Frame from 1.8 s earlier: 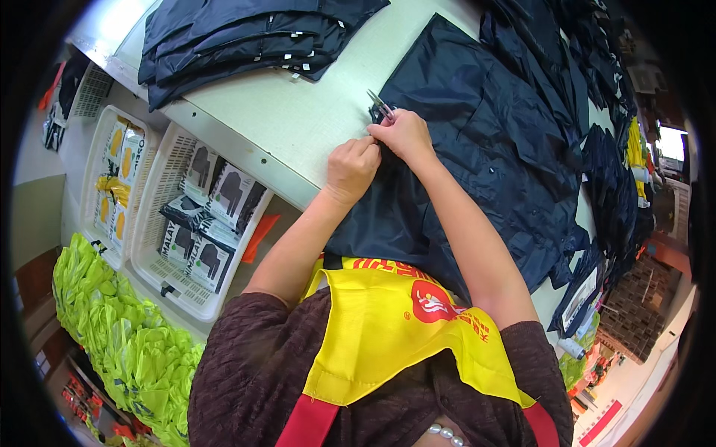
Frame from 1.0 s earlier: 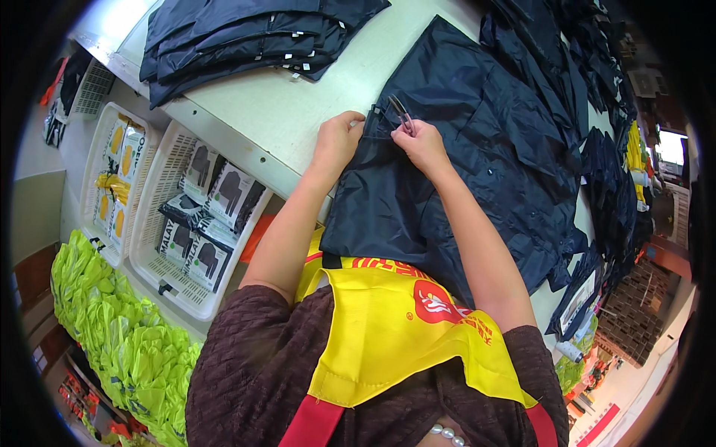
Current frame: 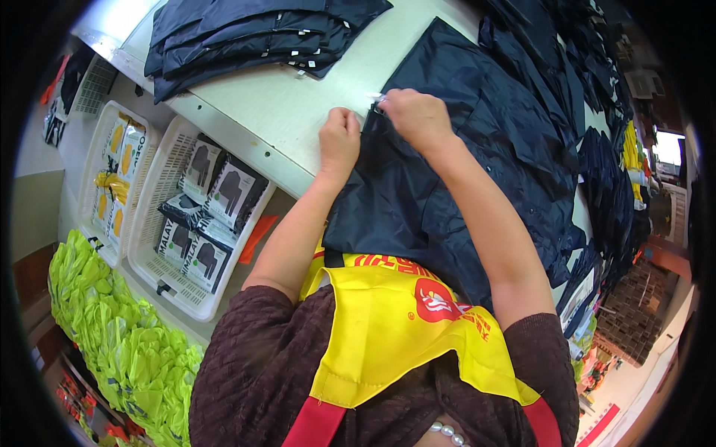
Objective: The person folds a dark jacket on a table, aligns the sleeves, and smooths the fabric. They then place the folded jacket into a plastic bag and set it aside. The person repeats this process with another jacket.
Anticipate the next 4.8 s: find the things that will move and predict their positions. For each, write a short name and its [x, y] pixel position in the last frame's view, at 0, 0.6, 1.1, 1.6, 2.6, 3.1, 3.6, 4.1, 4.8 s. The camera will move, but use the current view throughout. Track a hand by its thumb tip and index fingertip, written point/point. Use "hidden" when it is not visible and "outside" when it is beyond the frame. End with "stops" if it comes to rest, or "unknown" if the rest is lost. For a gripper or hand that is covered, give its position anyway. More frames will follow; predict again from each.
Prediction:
pink thread snips: [380, 102] [536, 310] [543, 317] stops
navy rain jacket: [481, 165] [451, 183] [468, 171] [444, 142] [407, 115] [474, 160] [423, 151] [463, 168] [481, 180]
left hand: [350, 112]/[347, 115] [238, 149]/[223, 142] [516, 301]/[521, 271] [507, 258]/[516, 239] unknown
right hand: [385, 105]/[396, 105] [532, 308]/[530, 312] [558, 260]/[551, 256] [522, 251]/[549, 242] [568, 355]/[554, 336] [527, 297]/[519, 296] [530, 292]/[538, 288] [570, 250]/[583, 252] [497, 346]/[503, 333]

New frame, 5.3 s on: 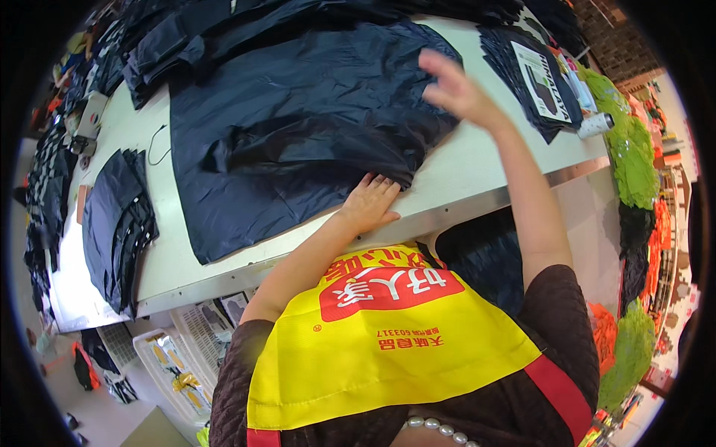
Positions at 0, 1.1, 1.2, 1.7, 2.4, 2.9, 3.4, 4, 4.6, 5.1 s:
navy rain jacket: [308, 129] [304, 134] [299, 133] [300, 135] [300, 141] [304, 133] [307, 131] [312, 156] [310, 141] [286, 126]
left hand: [395, 215]/[396, 185] [238, 265]/[242, 255] [222, 247]/[226, 232] [213, 194]/[212, 183] [224, 238]/[223, 228] [280, 224]/[253, 192] [217, 258]/[217, 240] [195, 231]/[191, 211] [210, 151]/[195, 155] [87, 95]/[92, 82]
right hand: [428, 94]/[423, 58] [412, 189]/[398, 156] [414, 182]/[404, 158] [404, 147]/[414, 116] [390, 166]/[399, 128] [377, 190]/[371, 153] [435, 156]/[415, 144] [426, 148]/[431, 141] [403, 98]/[404, 73] [412, 63]/[417, 58]

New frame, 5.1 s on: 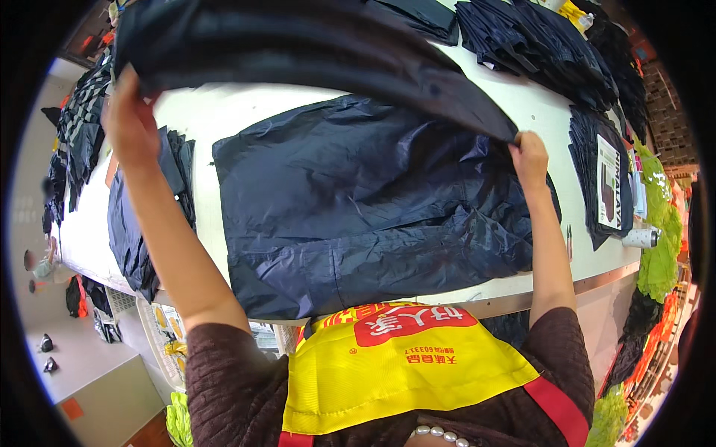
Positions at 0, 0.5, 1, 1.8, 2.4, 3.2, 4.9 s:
navy rain jacket: [375, 201] [342, 199] [351, 183] [304, 258] [341, 302] [321, 297] [369, 292]
left hand: [131, 80]/[139, 64] [237, 197]/[226, 180] [242, 140]/[228, 148] [229, 260]/[225, 252] [235, 280]/[234, 268] [230, 275]/[233, 274] [327, 235]/[317, 223]
right hand: [509, 144]/[517, 142] [434, 156]/[441, 125] [422, 138]/[440, 107] [455, 242]/[447, 219] [359, 277]/[357, 240] [476, 207]/[484, 198] [320, 296]/[319, 277]

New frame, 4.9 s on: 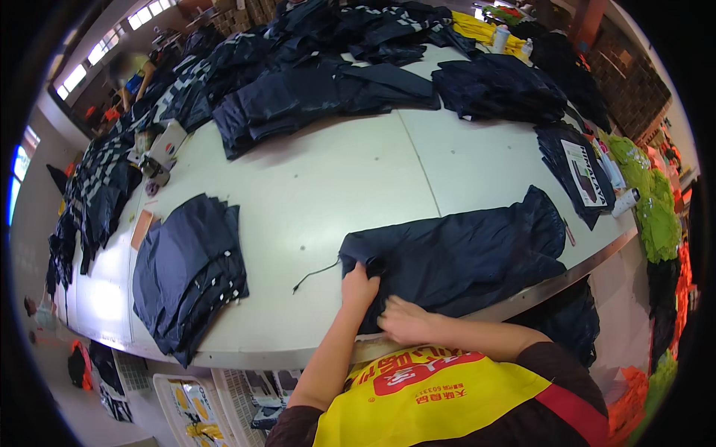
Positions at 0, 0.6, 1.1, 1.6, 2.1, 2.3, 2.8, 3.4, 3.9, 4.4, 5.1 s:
navy rain jacket: [453, 263] [448, 270] [442, 263] [454, 266] [451, 271] [460, 268] [421, 272] stops
navy rain trousers: [386, 84] [386, 84] [392, 101] [418, 179] [469, 83] [497, 54] [396, 179] [382, 181] [359, 181] [354, 166] [376, 164]
left hand: [378, 275]/[366, 268] [375, 296]/[366, 291] [375, 297]/[361, 277] [377, 288]/[370, 285] [382, 284]/[372, 279] [386, 284]/[374, 277] [371, 282]/[366, 288] [302, 234]/[306, 239] [288, 232]/[290, 242] [292, 165]/[300, 160] [389, 169]/[373, 152]
right hand: [381, 329]/[377, 313] [431, 131]/[427, 118] [419, 125]/[416, 118] [475, 172]/[489, 173] [504, 17]/[491, 7] outside [378, 262]/[359, 244] [445, 159]/[447, 162] [416, 134]/[424, 134] [358, 186]/[352, 186] [388, 189]/[383, 197]

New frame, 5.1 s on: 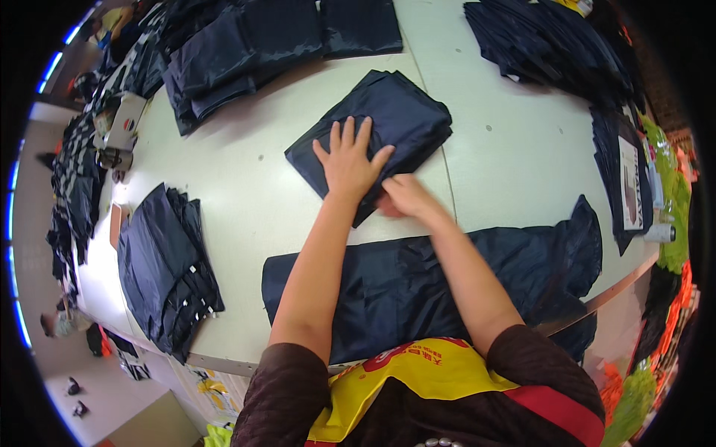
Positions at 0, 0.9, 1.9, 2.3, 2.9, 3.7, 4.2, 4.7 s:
navy rain jacket: [420, 291] [418, 285] [467, 279] [453, 283] [459, 264] [519, 275] [505, 252] [511, 257]
navy rain trousers: [371, 136] [367, 139] [367, 139] [375, 127] [387, 149] [416, 268] [412, 275] [408, 267]
left hand: [390, 148]/[367, 120] [293, 308]/[290, 297] [392, 325]/[380, 294] [397, 315]/[380, 283] [391, 290]/[371, 263] [407, 354]/[403, 335] [434, 308]/[434, 269] [435, 301]/[436, 261]
right hand: [387, 173]/[380, 181] [359, 329]/[339, 302] [373, 279]/[351, 265] [399, 85]/[406, 55] [440, 142]/[443, 133] [469, 262]/[466, 244] [559, 252]/[568, 250] [589, 308]/[587, 271]

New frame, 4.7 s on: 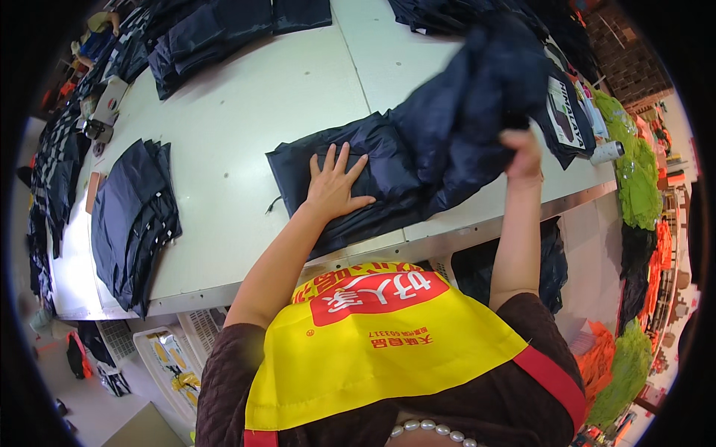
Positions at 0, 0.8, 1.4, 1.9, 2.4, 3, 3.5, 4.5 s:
navy rain jacket: [436, 156] [344, 178] [342, 175] [347, 173] [354, 172] [357, 163] [454, 170] [464, 170]
navy zippered storage bag: [129, 215] [129, 215] [129, 215] [129, 215] [129, 215] [129, 215] [126, 219] [316, 171]
left hand: [369, 197]/[362, 157] [301, 150]/[288, 119] [333, 218]/[325, 228] [344, 233]/[337, 214] [329, 199]/[342, 190] [354, 187]/[355, 177] [157, 193]/[153, 187] [353, 205]/[343, 194]
right hand: [502, 139]/[483, 109] [342, 238]/[318, 203] [371, 164]/[360, 156] [365, 162]/[382, 117] [370, 167]/[376, 152] [357, 200]/[370, 147] [451, 171]/[456, 161] [464, 171]/[472, 180]

